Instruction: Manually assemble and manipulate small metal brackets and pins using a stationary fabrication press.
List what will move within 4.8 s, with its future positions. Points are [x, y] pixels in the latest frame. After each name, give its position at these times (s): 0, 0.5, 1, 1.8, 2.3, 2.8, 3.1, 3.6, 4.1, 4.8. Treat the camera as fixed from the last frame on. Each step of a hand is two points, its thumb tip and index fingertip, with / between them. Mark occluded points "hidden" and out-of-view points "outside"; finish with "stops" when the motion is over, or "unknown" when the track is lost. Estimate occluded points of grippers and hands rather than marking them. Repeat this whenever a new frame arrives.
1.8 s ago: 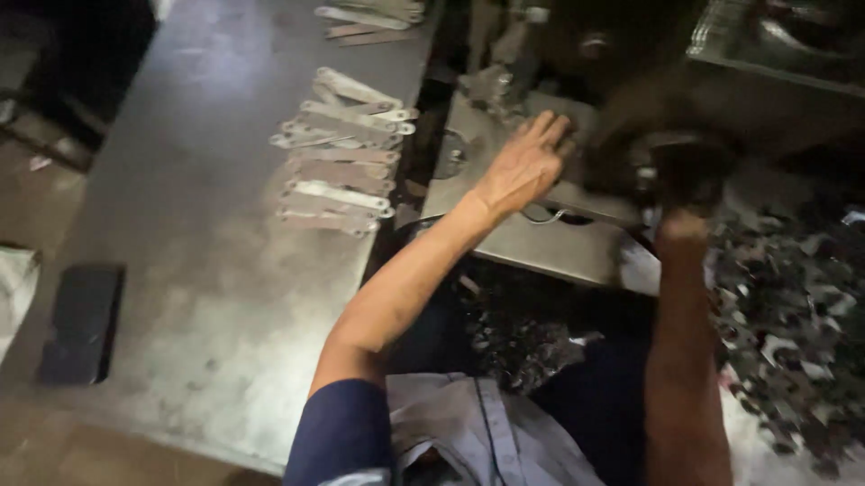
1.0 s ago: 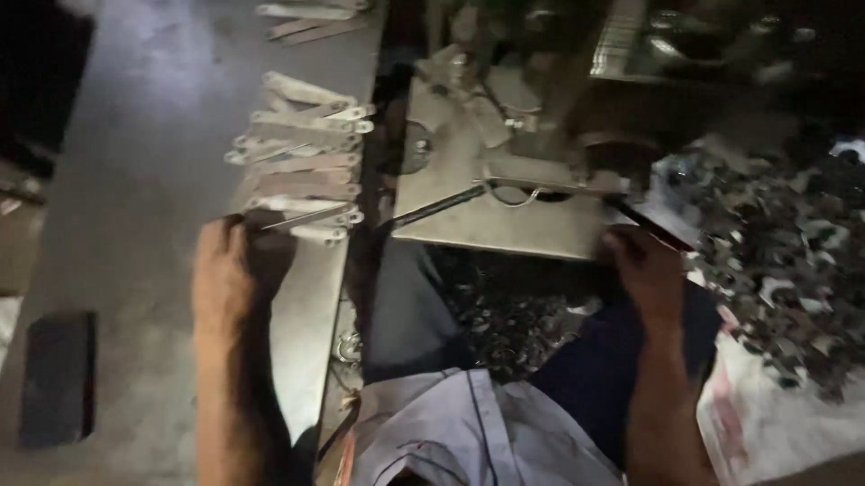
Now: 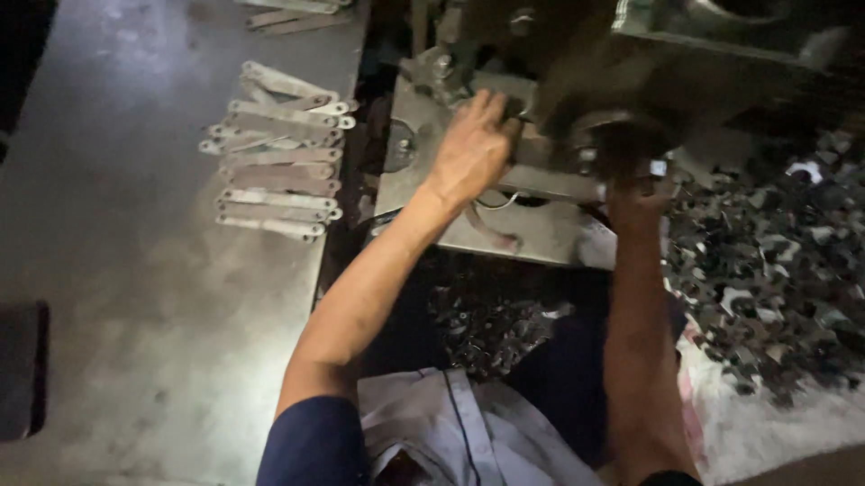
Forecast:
metal strip with end holes: [543, 142] [488, 210] [488, 210] [488, 210] hidden hidden hidden hidden hidden hidden
metal strip with end holes: [277, 198] [267, 224] [274, 211] [537, 142] [513, 139] [478, 224] stops
metal strip with end holes: hidden hidden hidden hidden hidden [251, 211] [291, 191] [484, 191] [525, 134] [495, 207]
left hand: [502, 149]/[513, 119] [240, 242]/[236, 217] [221, 238]/[219, 219] [493, 129]/[504, 121] [456, 172]/[475, 140] [240, 224]/[231, 204] [220, 205]/[226, 196] [456, 154]/[455, 144] [486, 136]/[491, 123] [240, 232]/[227, 186]
right hand: [624, 169]/[648, 158] [575, 260]/[584, 247] [583, 245]/[588, 237] [600, 181]/[593, 181] [604, 171]/[620, 160] [573, 246]/[584, 236] [583, 249]/[590, 241] [523, 184]/[551, 170] [599, 165]/[633, 142] [583, 245]/[592, 234]

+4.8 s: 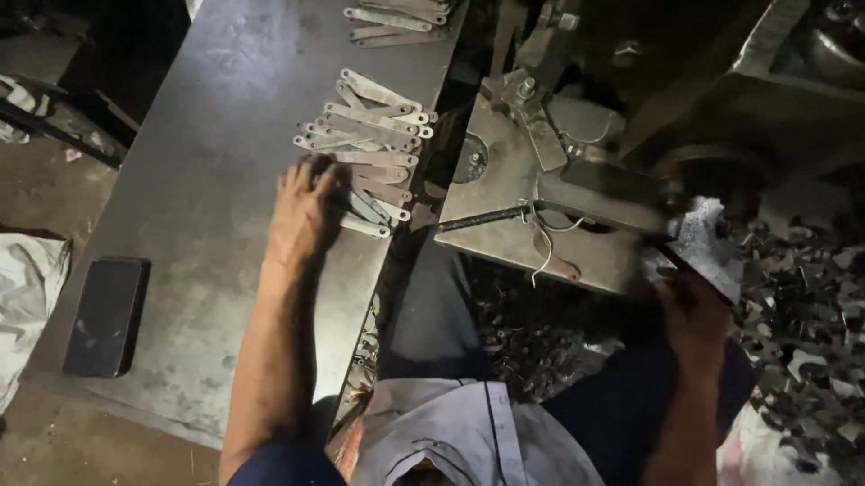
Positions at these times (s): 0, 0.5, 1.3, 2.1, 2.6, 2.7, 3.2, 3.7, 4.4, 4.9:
metal strip with end holes: [362, 170] [379, 182] [632, 166] [563, 218] stops
metal strip with end holes: hidden hidden hidden [368, 166] [425, 159] [514, 191] [623, 163] hidden hidden hidden
left hand: [336, 209]/[335, 165] [338, 181]/[352, 165] [594, 154]/[608, 147] [345, 183]/[341, 160] [419, 171]/[435, 140] [498, 167]/[508, 150] [580, 164]/[598, 136] [433, 181]/[434, 151] [335, 159]/[325, 133] [319, 134]/[320, 140]
right hand: [658, 284]/[669, 275] [658, 278]/[672, 276] [695, 208]/[709, 198] [651, 285]/[664, 273] [621, 246]/[631, 229] [613, 216]/[635, 200] [695, 195]/[719, 183] [677, 260]/[685, 260] [640, 273]/[646, 263] [598, 204]/[621, 208]

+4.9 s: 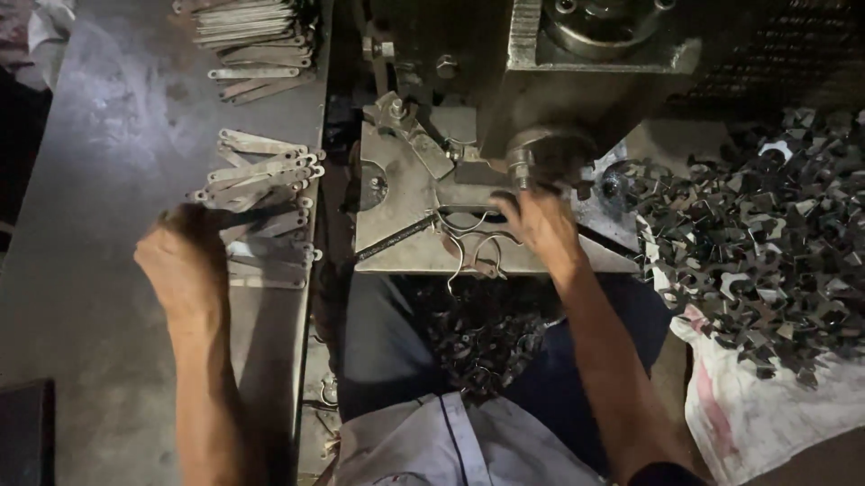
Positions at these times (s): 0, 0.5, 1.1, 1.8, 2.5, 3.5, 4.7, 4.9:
metal strip with end holes: [250, 215] [503, 174] [502, 167] [464, 227] [464, 227] hidden hidden hidden
metal strip with end holes: hidden hidden hidden [268, 219] [436, 239] [473, 227] hidden hidden
left hand: [192, 221]/[196, 226] [465, 171]/[471, 159] [455, 168]/[455, 153] [228, 259]/[226, 247] [417, 203]/[415, 190] [271, 210]/[268, 181] [456, 151]/[463, 148] [466, 164]/[476, 156]
right hand: [499, 203]/[522, 200] [563, 206]/[550, 213] [566, 182]/[597, 156] [576, 242]/[583, 232] [499, 209]/[519, 196] [590, 229]/[595, 220] [576, 187]/[566, 200] [570, 178]/[585, 174]

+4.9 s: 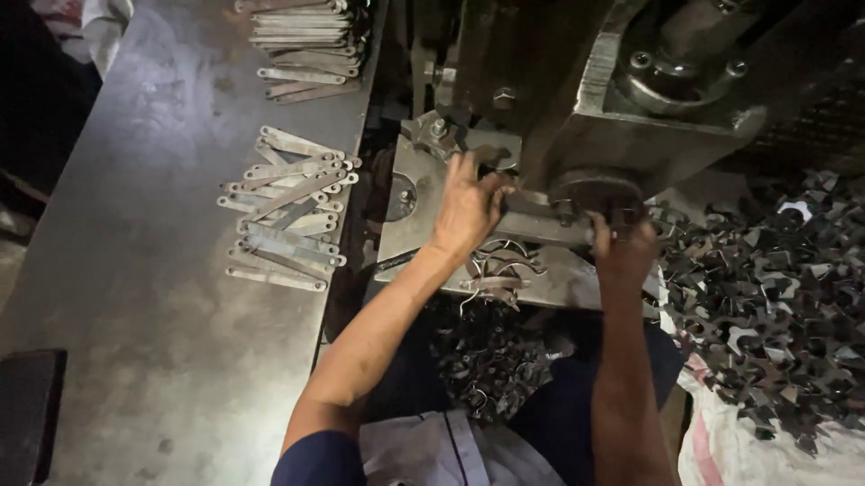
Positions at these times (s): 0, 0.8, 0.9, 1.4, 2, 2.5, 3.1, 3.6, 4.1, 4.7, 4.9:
metal strip with end holes: [538, 198] [503, 244] [503, 244] [503, 244] hidden hidden hidden hidden hidden hidden hidden
metal strip with end holes: hidden hidden hidden [303, 166] [483, 214] [528, 194] [515, 242] stops
metal strip with end holes: hidden hidden hidden hidden hidden hidden hidden [321, 186] [321, 186] [458, 227] [533, 216]
left hand: [499, 192]/[510, 186] [427, 199]/[436, 176] [341, 192]/[343, 159] [257, 172]/[265, 173] [452, 185]/[456, 176] [496, 189]/[501, 172] [270, 183]/[269, 164] [277, 195]/[273, 188] [283, 195]/[276, 191] [422, 194]/[434, 182] [496, 189]/[497, 182]
right hand: [595, 217]/[610, 214] [639, 214]/[642, 210] [642, 241]/[649, 235] [592, 270]/[600, 261] [528, 225]/[550, 212] [594, 211]/[621, 193] [610, 277]/[614, 268] [591, 277]/[599, 270] [590, 276]/[599, 264] [542, 232]/[566, 212] [584, 240]/[548, 236]

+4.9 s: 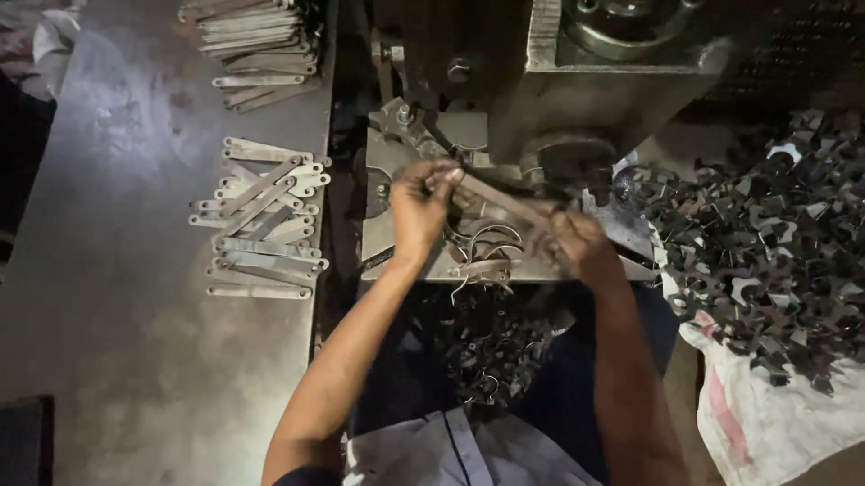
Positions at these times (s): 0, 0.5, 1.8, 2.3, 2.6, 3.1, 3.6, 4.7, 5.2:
metal strip with end holes: [503, 200] [520, 173] [496, 219] hidden hidden hidden hidden hidden hidden
rusty metal strip: [261, 186] [261, 186] [317, 191] [511, 168] [515, 164] [498, 227] [498, 227] hidden hidden
metal strip with end holes: hidden hidden hidden [261, 196] [261, 196] [254, 203] [254, 186] [520, 170] hidden
left hand: [460, 178]/[460, 171] [476, 177]/[470, 164] [320, 181]/[323, 172] [472, 153]/[474, 149] [474, 165]/[478, 146] [231, 218]/[225, 204] [193, 210]/[202, 205] [474, 182]/[485, 156] [232, 260]/[223, 234]
right hand: [555, 218]/[520, 218] [588, 175]/[614, 159] [546, 252]/[545, 238] [569, 210]/[565, 196] [595, 183]/[616, 164] [587, 264]/[600, 256] [560, 267]/[564, 249] [618, 186]/[627, 178] unknown

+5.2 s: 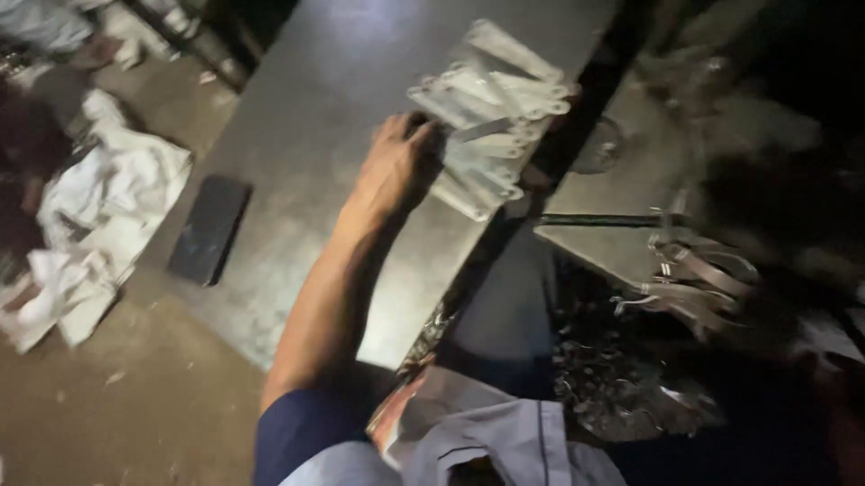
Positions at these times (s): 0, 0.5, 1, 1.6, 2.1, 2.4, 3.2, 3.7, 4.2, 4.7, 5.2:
metal strip with end holes: [453, 146] [513, 140] [709, 171] [707, 161] [705, 154] [705, 149] hidden hidden hidden hidden hidden
metal strip with end holes: hidden hidden hidden hidden hidden [422, 160] [465, 163] [658, 219] [765, 191] hidden hidden
left hand: [436, 155]/[442, 127] [468, 157]/[487, 130] [668, 171]/[669, 173] [605, 159]/[600, 143] [653, 173]/[666, 142] [615, 169]/[665, 135] [436, 146]/[436, 135] [654, 173]/[655, 160] [731, 167]/[744, 160] [550, 133]/[577, 98] [458, 66]/[457, 62]

